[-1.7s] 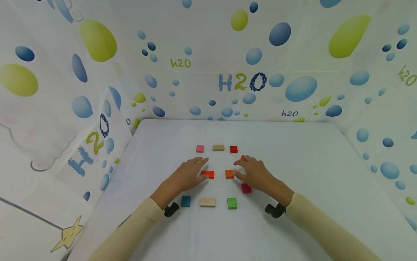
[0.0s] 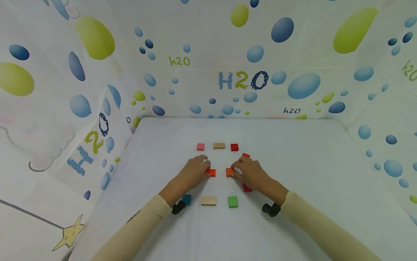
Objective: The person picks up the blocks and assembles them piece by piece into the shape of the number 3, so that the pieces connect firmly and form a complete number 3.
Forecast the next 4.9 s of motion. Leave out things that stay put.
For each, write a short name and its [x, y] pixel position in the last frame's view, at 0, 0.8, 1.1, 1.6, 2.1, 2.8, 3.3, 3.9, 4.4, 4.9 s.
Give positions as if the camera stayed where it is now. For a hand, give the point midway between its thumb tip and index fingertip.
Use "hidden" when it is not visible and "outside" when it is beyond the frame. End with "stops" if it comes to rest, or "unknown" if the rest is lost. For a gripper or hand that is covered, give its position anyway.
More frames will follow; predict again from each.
red square block: [246, 157] [246, 157] [246, 157] [246, 157] [246, 157] [246, 157] [246, 157] [245, 158] [241, 159] [235, 161]
right hand: [227, 172] [224, 172] [223, 172] [222, 173] [222, 173] [231, 160] [241, 156] [242, 157] [237, 158] [231, 160]

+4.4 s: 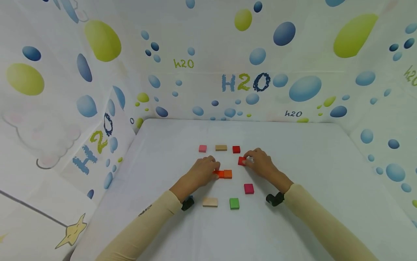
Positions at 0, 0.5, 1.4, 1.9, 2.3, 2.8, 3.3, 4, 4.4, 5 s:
red square block: [242, 161] [237, 163] [232, 166] stops
right hand: [239, 160] [233, 162] [227, 166] [226, 166] [227, 165] [228, 163] [233, 154] [234, 149] stops

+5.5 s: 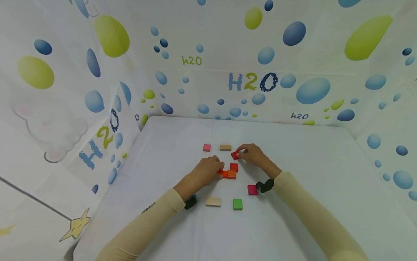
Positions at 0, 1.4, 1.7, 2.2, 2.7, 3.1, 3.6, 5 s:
right hand: [232, 153] [229, 157] [230, 155] [230, 148] [227, 145] [225, 146] [225, 147] [220, 153]

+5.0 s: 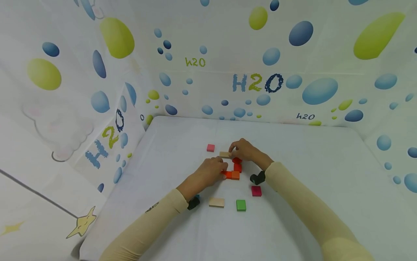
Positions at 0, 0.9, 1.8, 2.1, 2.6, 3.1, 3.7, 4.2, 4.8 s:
right hand: [225, 154] [225, 156] [225, 157] [223, 157] [224, 157] [224, 153] [218, 146] [210, 145] [207, 147]

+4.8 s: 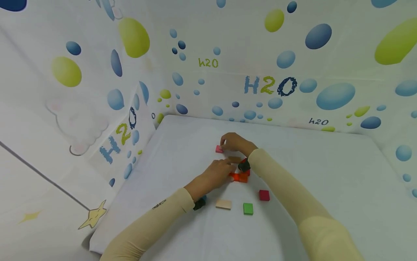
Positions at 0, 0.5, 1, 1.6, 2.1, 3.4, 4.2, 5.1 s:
light pink square block: [220, 149] [221, 151] [222, 155] [222, 157] stops
right hand: [216, 148] [217, 150] [218, 154] [219, 156] [220, 156] [223, 158] stops

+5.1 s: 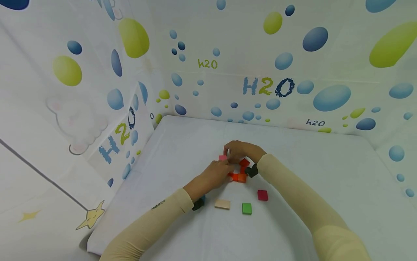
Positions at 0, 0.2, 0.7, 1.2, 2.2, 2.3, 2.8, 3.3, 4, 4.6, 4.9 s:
magenta square block: [263, 195] [263, 195] [263, 195] [263, 195] [263, 195] [263, 195] [264, 195] [256, 197] [248, 192] [246, 189] [245, 189]
right hand: [221, 160] [221, 160] [222, 160] [224, 156] [260, 184] [262, 189] [261, 195] [253, 197] [244, 192] stops

